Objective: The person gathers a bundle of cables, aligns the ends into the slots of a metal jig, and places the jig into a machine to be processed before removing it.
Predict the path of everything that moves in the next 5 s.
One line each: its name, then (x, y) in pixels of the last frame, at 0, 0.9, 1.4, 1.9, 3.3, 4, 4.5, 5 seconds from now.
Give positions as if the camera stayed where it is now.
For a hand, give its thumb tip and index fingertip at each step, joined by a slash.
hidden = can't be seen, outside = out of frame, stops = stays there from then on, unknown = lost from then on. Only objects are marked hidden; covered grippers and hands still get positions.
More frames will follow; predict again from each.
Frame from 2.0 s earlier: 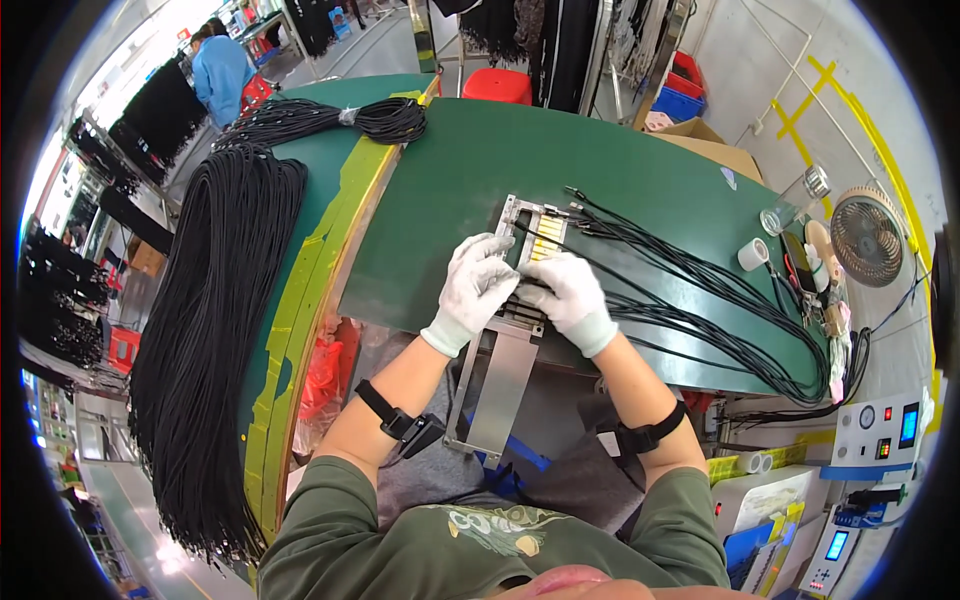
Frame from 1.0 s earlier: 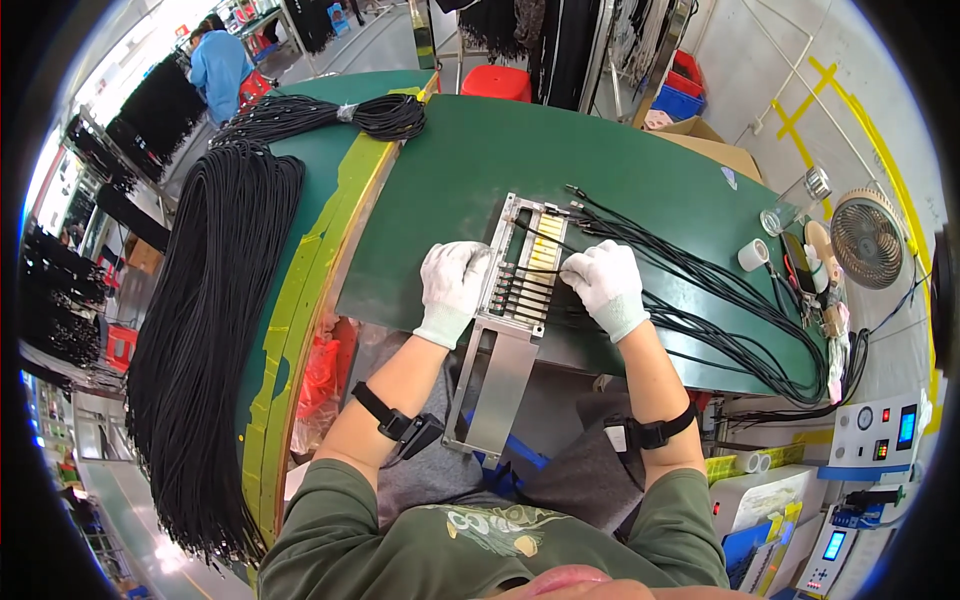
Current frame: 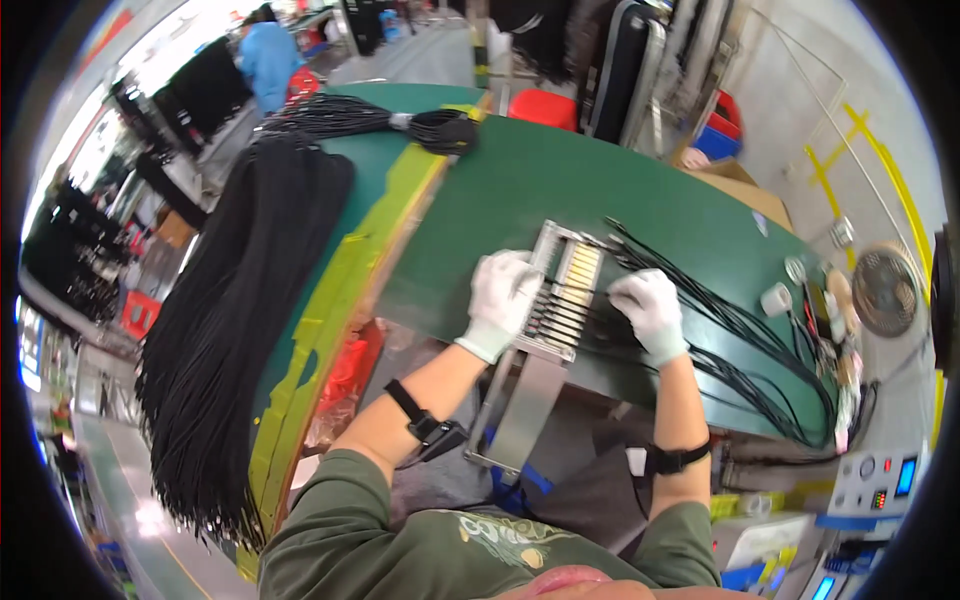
left hand: (539, 281)/(534, 273) (525, 274)/(525, 264) (524, 274)/(525, 265) (560, 308)/(565, 283) (539, 273)/(535, 265) (560, 292)/(563, 279) (561, 293)/(559, 280) (548, 276)/(545, 264)
right hand: (616, 299)/(619, 293) (600, 300)/(605, 294) (608, 299)/(610, 296) (598, 307)/(594, 298) (594, 296)/(597, 291) (594, 291)/(598, 284) (618, 275)/(623, 265) (577, 299)/(581, 284)

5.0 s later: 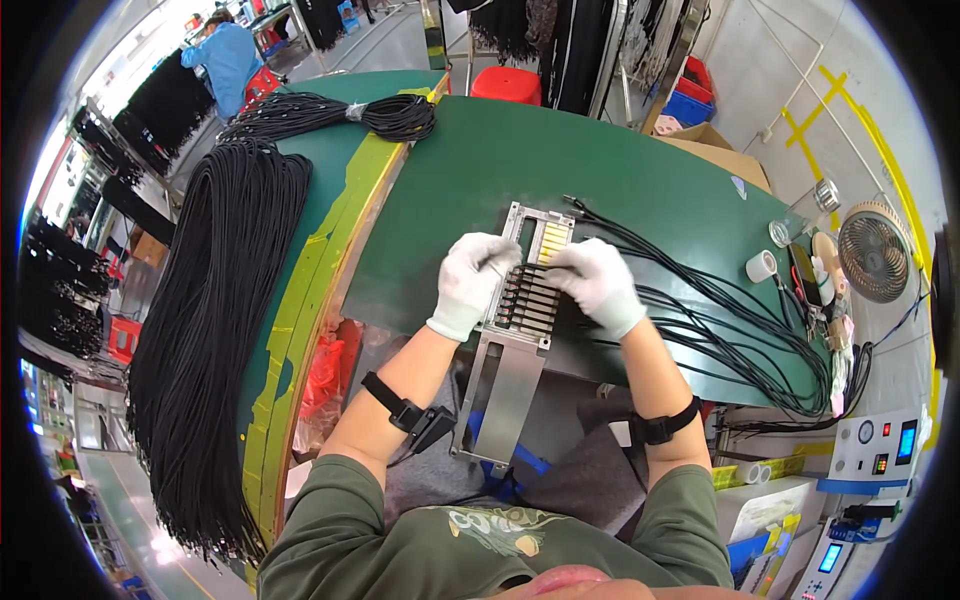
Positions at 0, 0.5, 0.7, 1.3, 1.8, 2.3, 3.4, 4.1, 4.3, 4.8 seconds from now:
metal cable jig with swing lid: (526, 274) (526, 274) (526, 274) (531, 276) (534, 291) stops
bundle of black cables: (710, 316) (711, 318) (712, 320) (712, 320) (712, 322) (709, 324) (710, 326) (709, 328) (711, 328) (711, 343)
left hand: (517, 259)/(513, 247) (500, 246)/(497, 225) (499, 246)/(497, 229) (538, 280)/(544, 259) (542, 300)/(545, 278) (533, 275)/(529, 266) (531, 273)/(524, 264) (529, 276)/(528, 270) (534, 275)/(532, 268) (532, 268)/(529, 262)
right hand: (549, 281)/(553, 265) (577, 267)/(582, 265) (580, 268)/(585, 267) (582, 259)/(585, 256) (601, 251)/(604, 245) (540, 287)/(544, 274) (545, 280)/(547, 267) stops

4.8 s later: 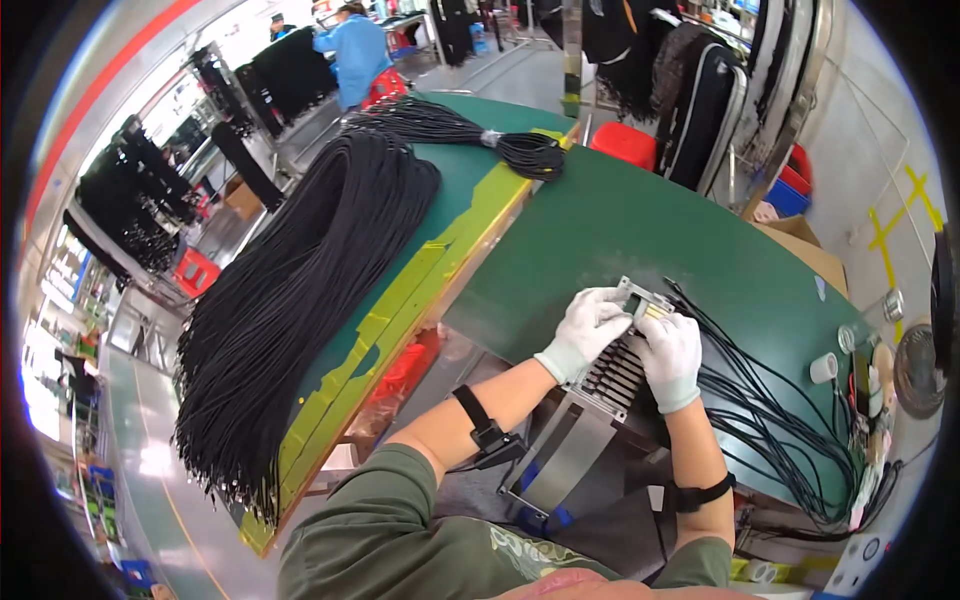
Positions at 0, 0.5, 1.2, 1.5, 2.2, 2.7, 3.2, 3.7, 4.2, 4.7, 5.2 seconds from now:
left hand: (620, 323)/(618, 317) (616, 313)/(612, 306) (599, 307)/(600, 296) (625, 331)/(631, 318) (630, 329)/(625, 318) (620, 316)/(615, 308) (609, 304)/(602, 299) (599, 301)/(598, 292) (597, 325)/(607, 306) (608, 296)/(624, 284) (590, 272)/(602, 261)
right hand: (630, 337)/(637, 324) (664, 341)/(668, 335) (666, 339)/(670, 337) (663, 340)/(666, 338) (642, 325)/(644, 315) (638, 328)/(644, 318) (658, 335)/(660, 326) (663, 332)/(667, 327) (635, 318)/(639, 320) (696, 451)/(702, 448) (680, 475)/(685, 473)

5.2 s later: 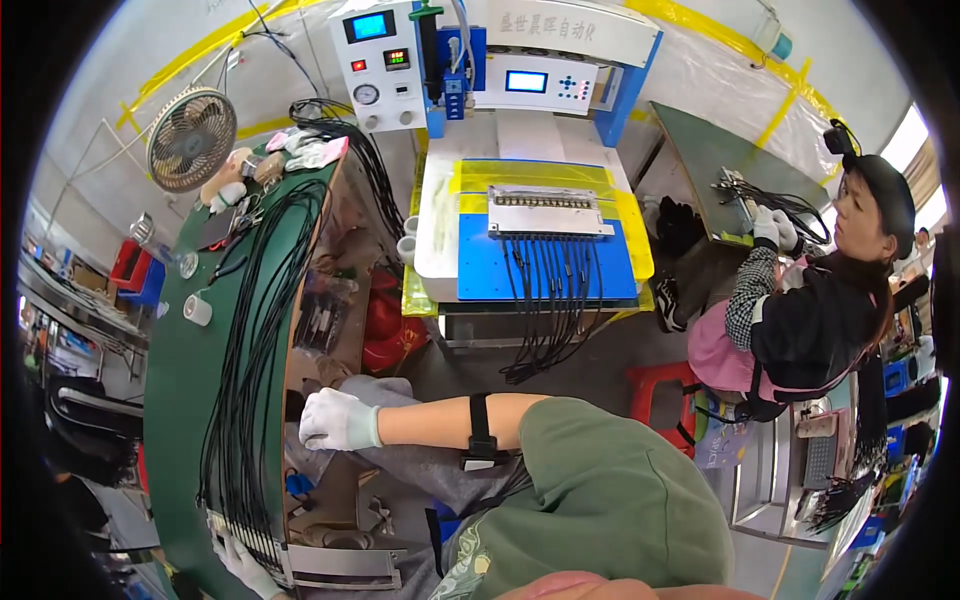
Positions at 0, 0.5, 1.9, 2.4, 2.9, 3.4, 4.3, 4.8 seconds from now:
bundle of black cables: (252, 345) (252, 345) (252, 345) (252, 345) (268, 340) (272, 338) (264, 349) (264, 367)
left hand: (231, 539)/(221, 528) (239, 550)/(228, 538) (250, 569)/(238, 555) (255, 529)/(241, 521) (235, 524)/(225, 521) (235, 530)/(230, 529) (232, 545)/(232, 544) (233, 547)/(231, 548)
right hand: (312, 448)/(310, 441) (295, 229)/(293, 246) (378, 120)/(379, 133) (200, 433)/(195, 430) (218, 470)/(215, 465) (218, 464)/(215, 460) (233, 538)/(227, 533) (225, 505)/(222, 500)

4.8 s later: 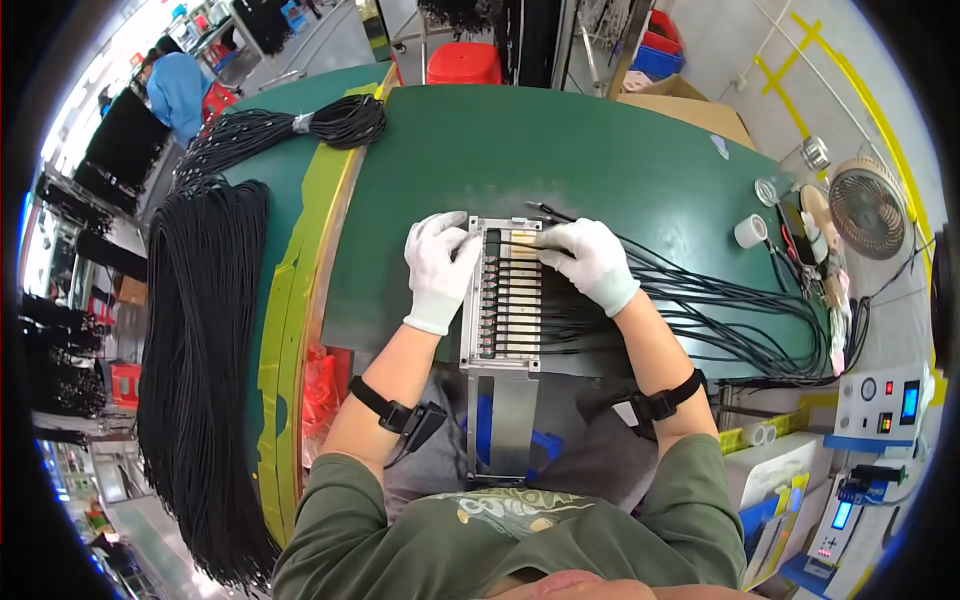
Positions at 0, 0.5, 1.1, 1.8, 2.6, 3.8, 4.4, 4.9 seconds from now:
left hand: (472, 240)/(466, 233) (473, 244)/(470, 231) (526, 274)/(527, 253) (508, 249)/(496, 245) (477, 237)/(473, 229) (514, 243)/(506, 237) (493, 235)/(484, 227) (476, 233)/(472, 222)
right hand: (547, 251)/(551, 246) (559, 247)/(562, 245) (564, 222)/(568, 217) (528, 255)/(532, 242) (554, 238)/(558, 234) (532, 251)/(534, 238) (563, 241)/(564, 233) (562, 228)/(560, 224)

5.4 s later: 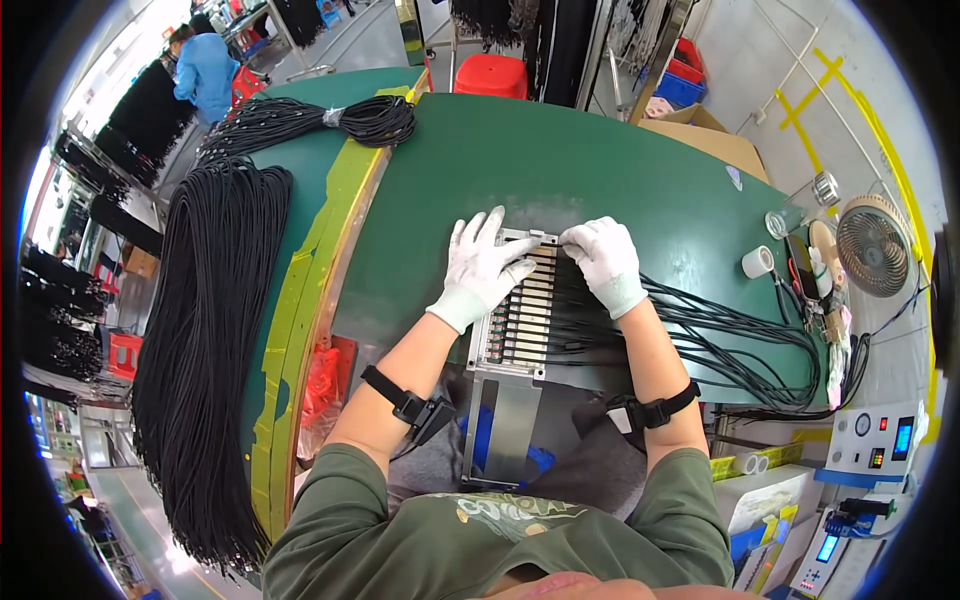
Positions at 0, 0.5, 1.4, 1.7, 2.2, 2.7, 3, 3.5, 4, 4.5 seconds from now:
metal cable jig with swing lid: (513, 303) (513, 303) (513, 303) (513, 303) (513, 303) (513, 303) (513, 303) (545, 279) hidden (753, 579)
bundle of black cables: (698, 330) (711, 340) (711, 340) (711, 340) (711, 340) (711, 340) (711, 340) (711, 340) (762, 513) (691, 571)
metal jig loaded with black cables: hidden hidden hidden (751, 539) (738, 563) (677, 446) (544, 354) (534, 349) (568, 298) (552, 261)
left hand: (528, 267)/(531, 241) (531, 262)/(534, 242) (457, 338)/(469, 324) (500, 372)/(519, 359) (564, 415)/(577, 403) (602, 472)/(628, 429) (511, 384)/(523, 352) (487, 373)/(499, 337) (520, 314)/(541, 276) (517, 263)/(533, 246)
right hand: (567, 246)/(568, 243) (579, 363)/(561, 343) (615, 354)/(626, 317) (756, 547)/(761, 553) (744, 595)/(743, 596) (759, 468)/(756, 455) (586, 269)/(605, 234) (526, 234)/(558, 225) unknown

